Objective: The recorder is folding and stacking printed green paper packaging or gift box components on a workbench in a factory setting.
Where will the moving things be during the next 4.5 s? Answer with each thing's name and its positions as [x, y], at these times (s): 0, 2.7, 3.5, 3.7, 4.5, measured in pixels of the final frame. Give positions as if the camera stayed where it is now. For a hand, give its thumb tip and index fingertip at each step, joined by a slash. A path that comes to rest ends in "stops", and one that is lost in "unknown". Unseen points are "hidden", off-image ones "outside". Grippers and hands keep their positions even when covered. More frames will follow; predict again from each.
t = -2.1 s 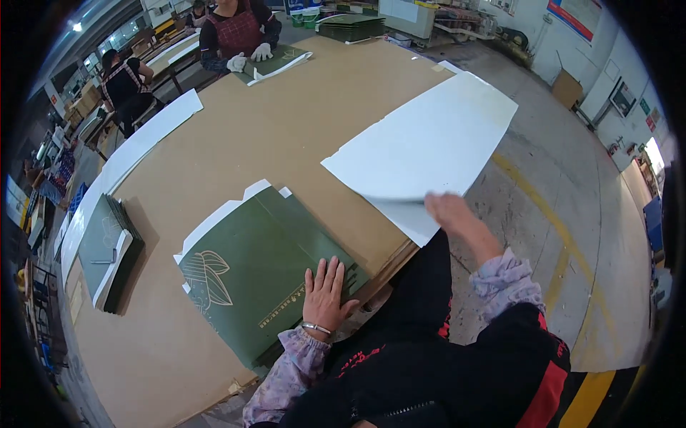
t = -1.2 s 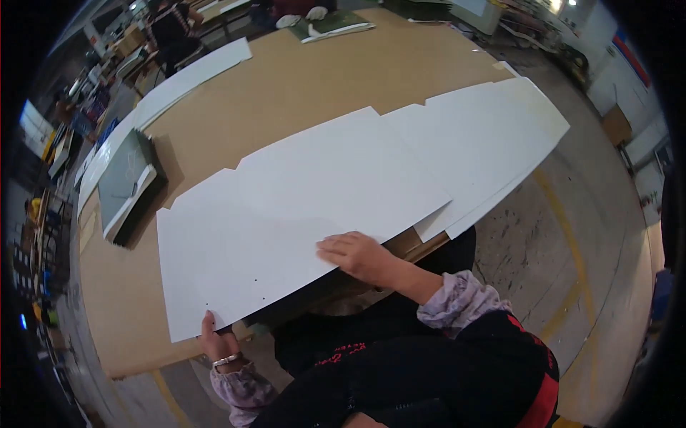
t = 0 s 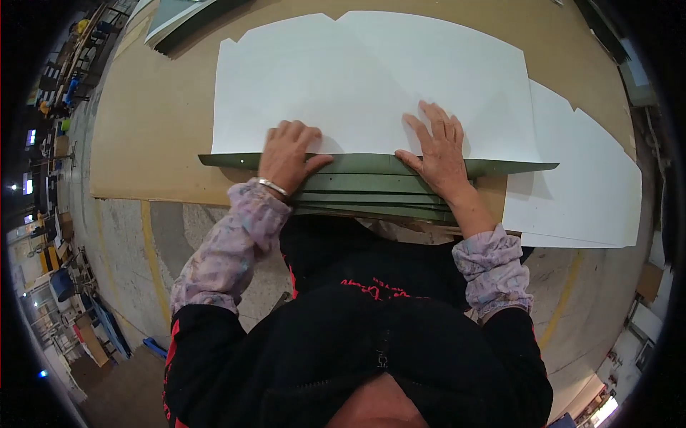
green and white paper bag sheet: [373, 94] [481, 111] [444, 87] [435, 99] [359, 95]
right hand: [400, 152]/[410, 121] [445, 162]/[442, 149] [450, 160]/[449, 148] [449, 160]/[447, 147] [367, 176]/[357, 180]

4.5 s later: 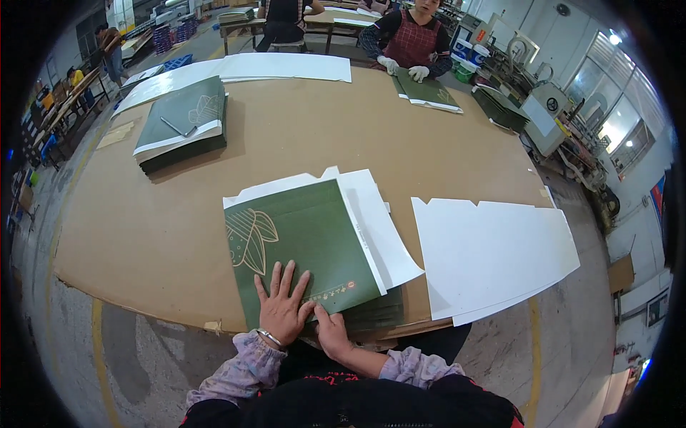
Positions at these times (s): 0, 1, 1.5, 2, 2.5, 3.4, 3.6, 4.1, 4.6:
green and white paper bag sheet: [305, 244] [298, 258] [299, 254] [299, 256] [296, 256] [289, 259] [286, 264] [286, 273] [285, 275]
left hand: [312, 305]/[298, 273] [349, 333]/[347, 293] [364, 312]/[368, 282] [377, 321]/[380, 292] [378, 319]/[377, 296] [337, 303]/[344, 307] [338, 306]/[345, 312] [341, 311]/[346, 321] [341, 311]/[347, 323]
right hand: [317, 306]/[308, 310] [400, 292]/[387, 284] [406, 284]/[406, 277] [399, 282]/[399, 275] [382, 290]/[387, 257] [371, 302]/[358, 282] [368, 308]/[356, 282] [357, 316]/[349, 284] [357, 314]/[348, 284]

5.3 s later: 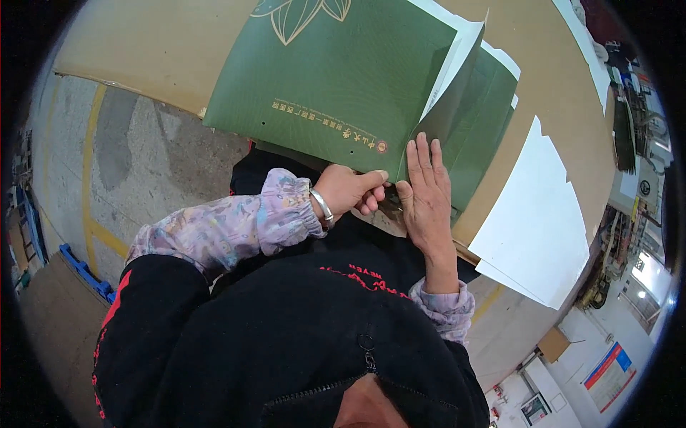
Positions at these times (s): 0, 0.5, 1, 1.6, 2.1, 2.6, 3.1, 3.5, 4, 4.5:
left hand: [384, 173]/[383, 189] [386, 174]/[386, 189] [383, 177]/[384, 192] [385, 177]/[384, 191] [385, 177]/[384, 193] [383, 179]/[382, 194] [385, 175]/[384, 192] [382, 172]/[381, 190] [383, 172]/[381, 191] [371, 201]/[400, 171]
right hand: [400, 183]/[414, 142] [422, 126]/[444, 90] [442, 100]/[463, 70] [437, 100]/[454, 70] unknown

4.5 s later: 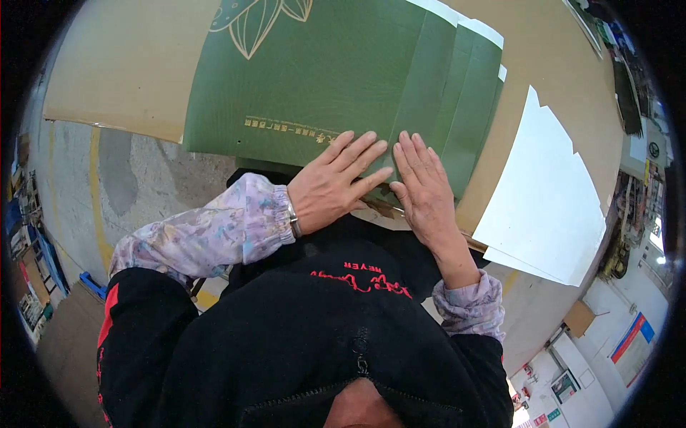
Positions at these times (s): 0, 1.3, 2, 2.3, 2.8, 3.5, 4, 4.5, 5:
green and white paper bag sheet: [319, 79] [374, 72] [345, 150] stops
green and white paper bag sheet: [541, 190] [541, 190] [550, 205] [558, 213] [503, 158] [371, 52] [379, 52] [388, 47] [382, 45]
left hand: [362, 201]/[387, 167] [283, 50]/[264, 2] [379, 192]/[413, 154] [371, 189]/[408, 157] [345, 115]/[339, 78] [187, 84]/[188, 70] [306, 128]/[313, 109] [271, 77]/[250, 70] [271, 112]/[287, 115]
right hand: [394, 186]/[398, 145] [468, 141]/[497, 121] [462, 231]/[493, 219] [498, 234]/[497, 235] [277, 144]/[282, 92] [403, 175]/[415, 154] [413, 145]/[418, 143] [401, 117]/[425, 91] [398, 115]/[424, 79]

